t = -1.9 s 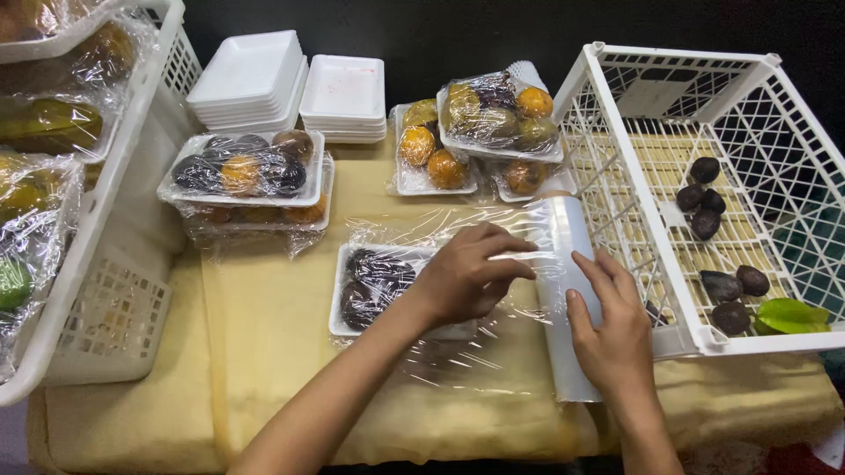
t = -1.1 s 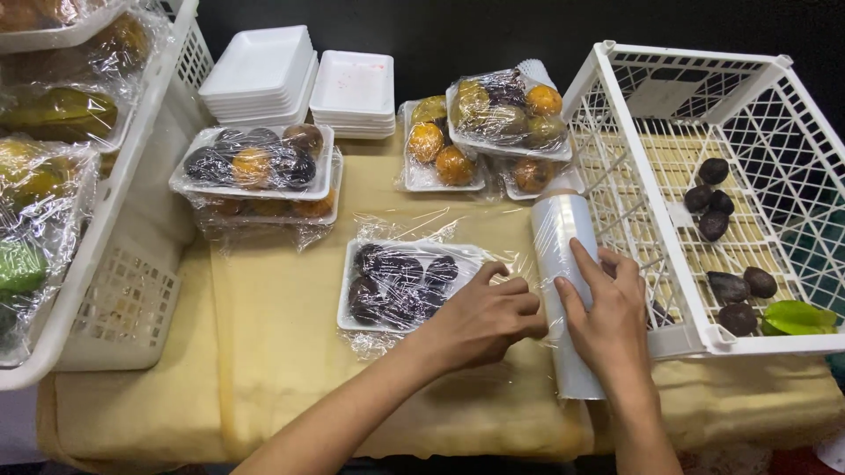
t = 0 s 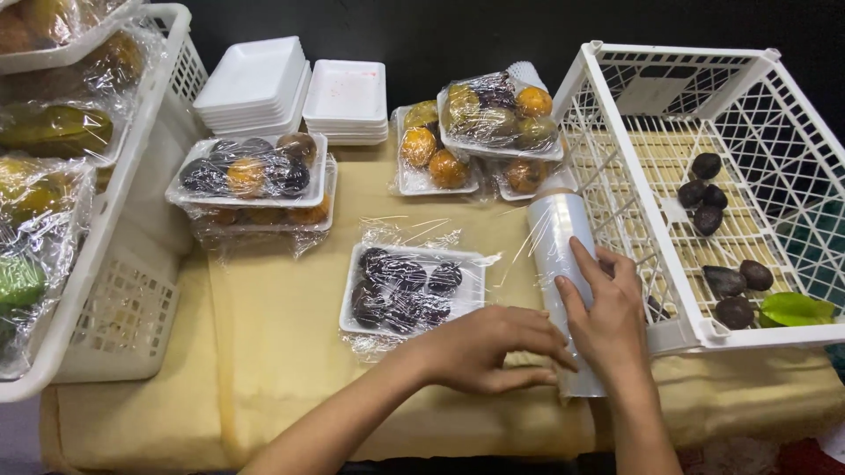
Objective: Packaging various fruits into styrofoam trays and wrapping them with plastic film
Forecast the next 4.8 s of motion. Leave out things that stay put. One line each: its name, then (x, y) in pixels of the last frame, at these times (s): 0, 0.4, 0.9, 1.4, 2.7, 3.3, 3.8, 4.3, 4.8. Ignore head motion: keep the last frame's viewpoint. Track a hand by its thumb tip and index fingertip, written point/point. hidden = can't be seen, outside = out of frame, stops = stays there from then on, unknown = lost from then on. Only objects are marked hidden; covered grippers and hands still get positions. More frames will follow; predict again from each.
foam tray of dark fruits: (412, 290) (412, 290) (412, 290) (412, 290) (426, 283) (427, 285) (429, 289) stops
roll of plastic film: (569, 293) (573, 293) (573, 294) (574, 294) (572, 296) (592, 293) stops
left hand: (557, 380)/(573, 372) (538, 277)/(547, 273) (508, 234)/(517, 238) (548, 242)/(553, 251) (501, 172)/(496, 183) (480, 202)/(468, 209) (482, 205)/(471, 209) (479, 188)/(477, 194) (469, 204)/(494, 179)
right hand: (564, 281)/(574, 241) (571, 276)/(580, 240) (571, 277)/(578, 241) (571, 277)/(580, 239) (573, 281)/(579, 243) (515, 274)/(522, 238) (508, 257)/(507, 262) (520, 254)/(512, 252) (519, 241)/(526, 222)

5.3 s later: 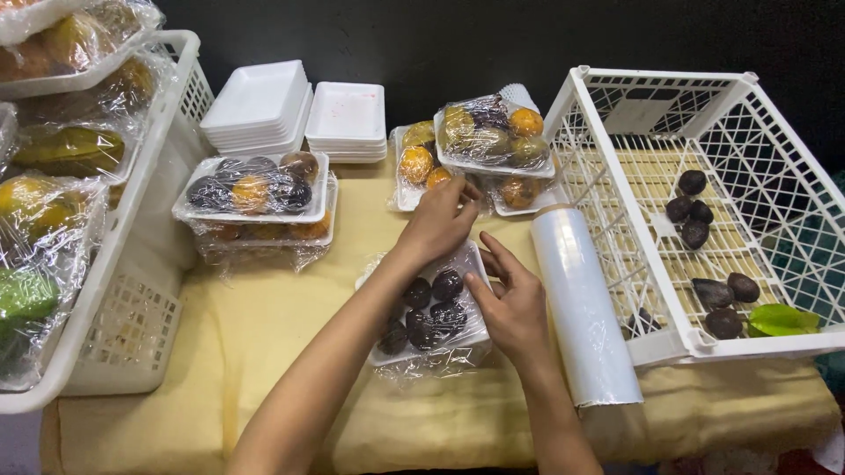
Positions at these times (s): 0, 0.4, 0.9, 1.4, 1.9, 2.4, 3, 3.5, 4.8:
foam tray of dark fruits: (428, 309) (433, 309) (435, 315) (443, 322) (439, 341) (445, 251) (410, 277) (394, 292) (320, 269)
left hand: (476, 203)/(480, 197) (399, 256)/(404, 254) (406, 257)/(406, 268) (403, 275)/(434, 266) (414, 272)/(439, 278) (363, 243)/(377, 228) (369, 243)/(368, 249) (361, 243)/(361, 252) (156, 281)/(189, 235)
right hand: (469, 279)/(486, 237) (469, 263)/(466, 248) (475, 259)/(478, 259) (487, 266)/(463, 255) (437, 311)/(445, 299) (481, 242)/(472, 248) (457, 238)/(478, 190) (439, 232)/(437, 237) (364, 217)/(357, 208)

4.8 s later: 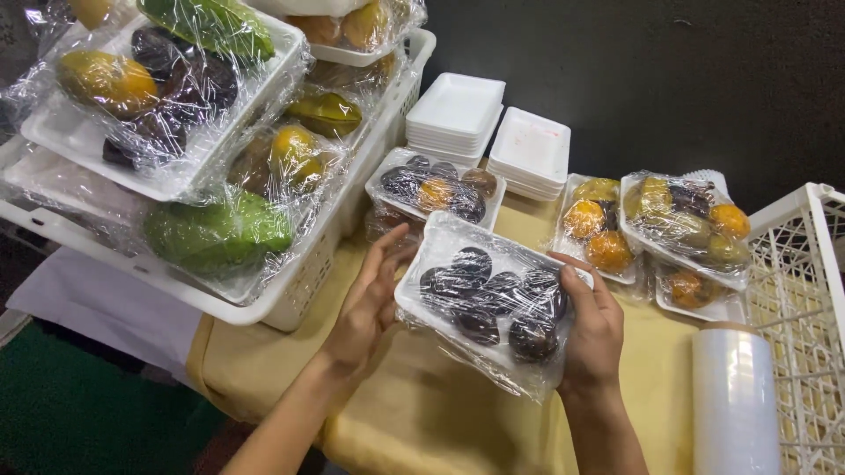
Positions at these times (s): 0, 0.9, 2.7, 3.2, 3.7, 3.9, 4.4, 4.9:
foam tray of dark fruits: (491, 298) (451, 124) hidden hidden hidden hidden outside outside
left hand: (387, 267)/(404, 226) (376, 261)/(308, 145) unknown
right hand: (565, 271)/(556, 257) (585, 153)/(565, 100) outside (299, 74)/outside (773, 135)/(756, 100) (751, 149)/(738, 130) (522, 142)/(523, 131) (488, 144)/(495, 134)

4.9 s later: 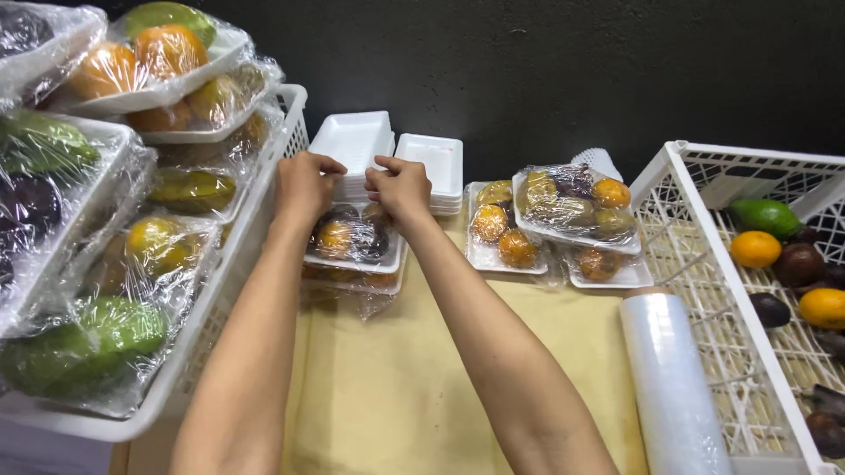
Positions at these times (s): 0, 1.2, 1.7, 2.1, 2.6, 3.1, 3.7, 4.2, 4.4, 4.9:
white foam tray: (351, 142) (457, 265) (486, 349) (487, 367) stops
left hand: (335, 177)/(343, 169) (379, 260)/(383, 257) (424, 341)/(439, 334) (428, 339)/(435, 313) (427, 337)/(435, 314) (428, 338)/(436, 316) (429, 336)/(436, 314) (429, 333)/(436, 314) (430, 331)/(437, 310) (472, 353)/(485, 342)
right hand: (368, 173)/(375, 161) (544, 216)/(530, 192) (552, 330)/(559, 305) (545, 337)/(551, 313) (551, 339)/(554, 316) (553, 339)/(555, 317) (564, 338)/(560, 316) (598, 351)/(581, 343) (610, 423)/(593, 409) outside

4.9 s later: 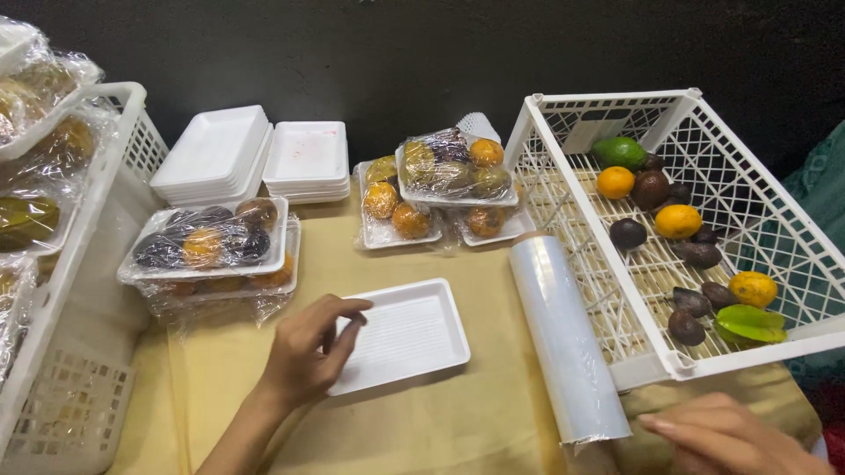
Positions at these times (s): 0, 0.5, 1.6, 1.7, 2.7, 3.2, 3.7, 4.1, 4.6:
round orange: (677, 222) (677, 222) (656, 145) (641, 143) (352, 316) stops
left hand: (358, 324)/(368, 310) (596, 254)/(616, 239) (644, 144)/(640, 123) (625, 150)/(626, 116) (342, 351)/(342, 294) (338, 347)/(339, 300) (339, 347)/(341, 299) (339, 350)/(342, 299) (373, 341)/(367, 283)
right hand: (680, 461)/(654, 413) (803, 171)/(824, 139) (645, 168)/(691, 95) (623, 173)/(667, 95) (350, 339)/(362, 285) (348, 336)/(356, 292) (351, 339)/(360, 293) (357, 338)/(365, 288) (584, 302)/(588, 252)

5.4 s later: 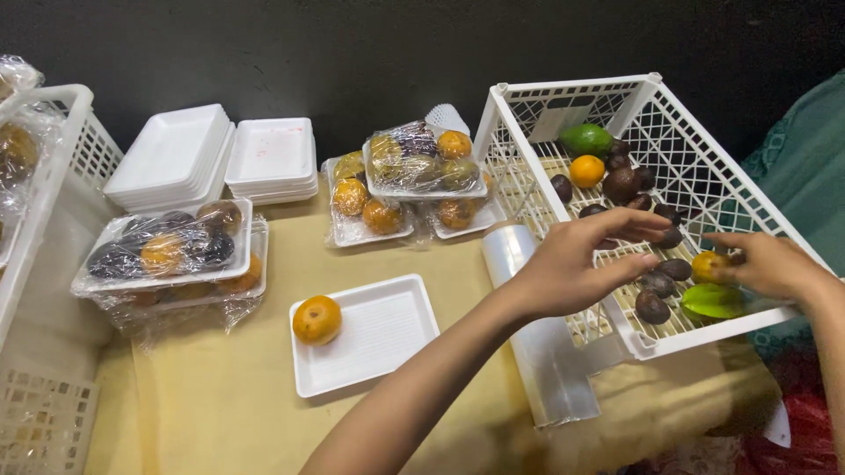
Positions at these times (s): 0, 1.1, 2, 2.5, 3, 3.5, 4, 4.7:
blemished yellow-orange citrus: (710, 268) (590, 193) (315, 348) (312, 362) (302, 364) (313, 355) stops
left hand: (655, 261)/(669, 225) (576, 237)/(582, 155) (315, 371)/(303, 326) (308, 385)/(294, 353) (304, 389)/(292, 348) (302, 382)/(291, 343) (446, 338)/(458, 314) (634, 248)/(645, 222)
right hand: (709, 276)/(704, 237) (600, 216)/(597, 160) (318, 372)/(314, 325) (329, 378)/(309, 351) (326, 374)/(313, 346) (365, 374)/(353, 347) (611, 335)/(598, 280) (690, 296)/(685, 248)

